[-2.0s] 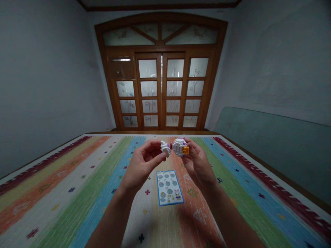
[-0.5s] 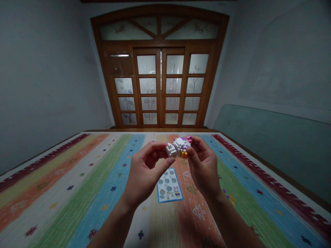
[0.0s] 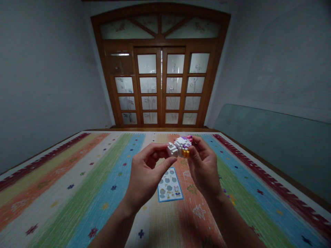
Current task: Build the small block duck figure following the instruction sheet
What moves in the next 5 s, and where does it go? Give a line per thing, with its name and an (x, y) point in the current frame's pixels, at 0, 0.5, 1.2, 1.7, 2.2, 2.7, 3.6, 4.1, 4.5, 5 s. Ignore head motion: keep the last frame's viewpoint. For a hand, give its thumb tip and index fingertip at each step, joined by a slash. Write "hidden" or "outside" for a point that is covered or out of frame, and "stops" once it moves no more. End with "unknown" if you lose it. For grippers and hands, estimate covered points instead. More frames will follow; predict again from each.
white block duck body: (172, 149) (171, 149) (172, 149) (171, 148) (171, 148) (170, 149) (166, 172) (166, 170) (167, 172) (170, 178)
block duck head with pink bow: (184, 145) (183, 145) (182, 146) (181, 145) (180, 145) (178, 146) (176, 163) (174, 160) (172, 160) (175, 164)
left hand: (177, 158)/(173, 149) (176, 157)/(171, 150) (177, 158)/(171, 152) (177, 157)/(172, 151) (175, 158)/(172, 150) (176, 160)/(170, 151) (173, 189)/(170, 160) (174, 184)/(169, 160) (174, 185)/(176, 153) (176, 189)/(180, 157)
right hand: (187, 147)/(185, 140) (186, 147)/(184, 141) (186, 145)/(182, 141) (183, 145)/(183, 141) (180, 147)/(183, 143) (181, 146)/(180, 143) (179, 168)/(180, 161) (176, 164)/(177, 159) (176, 165)/(171, 155) (180, 167)/(177, 150)

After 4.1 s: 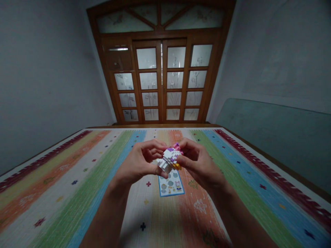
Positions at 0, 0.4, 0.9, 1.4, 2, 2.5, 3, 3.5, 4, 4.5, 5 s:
white block duck body: (164, 165) (166, 167) (169, 173) (166, 150) (166, 147) (168, 148) (167, 147) hidden hidden hidden hidden
block duck head with pink bow: (173, 156) (171, 155) (174, 160) (170, 139) (167, 138) (168, 139) (167, 139) (160, 152) (151, 164) (150, 165) (150, 167)
left hand: (173, 179)/(168, 155) (173, 181)/(175, 148) (175, 184)/(179, 152) (175, 157)/(164, 134) (167, 153)/(162, 132) (166, 151)/(165, 134) (167, 152)/(165, 135) (163, 158)/(160, 146) (155, 171)/(151, 162) (152, 175)/(149, 162) (146, 171)/(142, 172)
right hand: (175, 159)/(176, 154) (175, 160)/(170, 150) (179, 163)/(177, 146) (171, 165)/(174, 133) (171, 153)/(169, 128) (173, 151)/(170, 130) (172, 149)/(168, 132) (165, 161)/(163, 146) (171, 182)/(169, 166) (174, 179)/(173, 166) (180, 172)/(178, 168)

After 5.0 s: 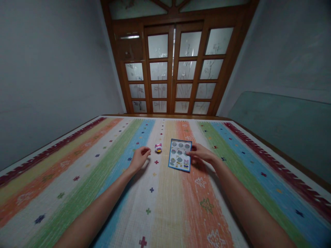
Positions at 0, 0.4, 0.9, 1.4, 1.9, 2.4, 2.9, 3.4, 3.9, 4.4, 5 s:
blue-bordered instruction sheet: (180, 155) (187, 144) (188, 123) (187, 121) (187, 121) (188, 120) (192, 116) stops
left hand: (154, 150)/(151, 152) (179, 146)/(173, 155) (174, 133)/(165, 145) (172, 133)/(163, 145) (172, 133)/(161, 145) (173, 133)/(162, 145) (173, 134)/(161, 148) stops
right hand: (184, 154)/(183, 152) (192, 144)/(189, 141) (194, 135)/(199, 145) (194, 134)/(200, 145) (195, 135)/(201, 146) (196, 134)/(202, 146) (200, 135)/(206, 149) stops

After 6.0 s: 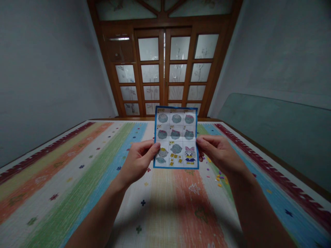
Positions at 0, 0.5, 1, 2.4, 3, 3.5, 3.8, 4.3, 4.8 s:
blue-bordered instruction sheet: (176, 137) (175, 135) (177, 136) (179, 137) (180, 137) (180, 138) (182, 138) (184, 139) (184, 139)
left hand: (161, 144)/(152, 159) (164, 142)/(154, 154) (166, 142)/(156, 154) (169, 143)/(158, 156) (168, 143)/(156, 156) (168, 143)/(157, 157) (169, 144)/(156, 159) stops
right hand: (196, 140)/(198, 154) (214, 157)/(214, 159) (223, 176)/(221, 178) (222, 172)/(217, 172) (229, 173)/(228, 173) (231, 173)/(227, 171) (229, 172)/(229, 172) (229, 172)/(230, 176) (230, 172)/(228, 172)

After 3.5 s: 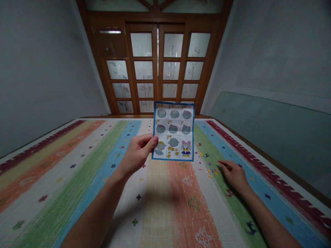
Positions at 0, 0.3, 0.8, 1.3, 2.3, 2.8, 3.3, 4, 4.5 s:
right hand: (220, 165)/(217, 163) (219, 164)/(219, 164) (218, 164)/(220, 167) (219, 164)/(217, 164) (219, 162)/(218, 165) (220, 162)/(220, 165) (222, 161)/(222, 168) (220, 160)/(220, 166) (221, 163)/(219, 164)

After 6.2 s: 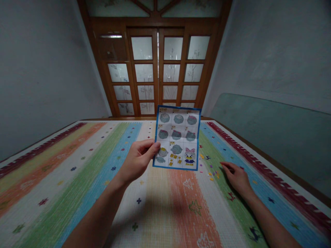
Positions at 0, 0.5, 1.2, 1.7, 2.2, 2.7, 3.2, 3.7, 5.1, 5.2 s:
small yellow brick: hidden (222, 165) (220, 167) (219, 170) hidden hidden hidden hidden (213, 174) (212, 176)
right hand: (222, 166)/(219, 165) (221, 166)/(219, 165) (220, 168)/(217, 167) (221, 169)/(218, 170) (219, 170)/(217, 171) (219, 168)/(218, 170) (219, 168)/(218, 169) (221, 166)/(219, 166) (213, 174)/(210, 175) (212, 177)/(209, 177)

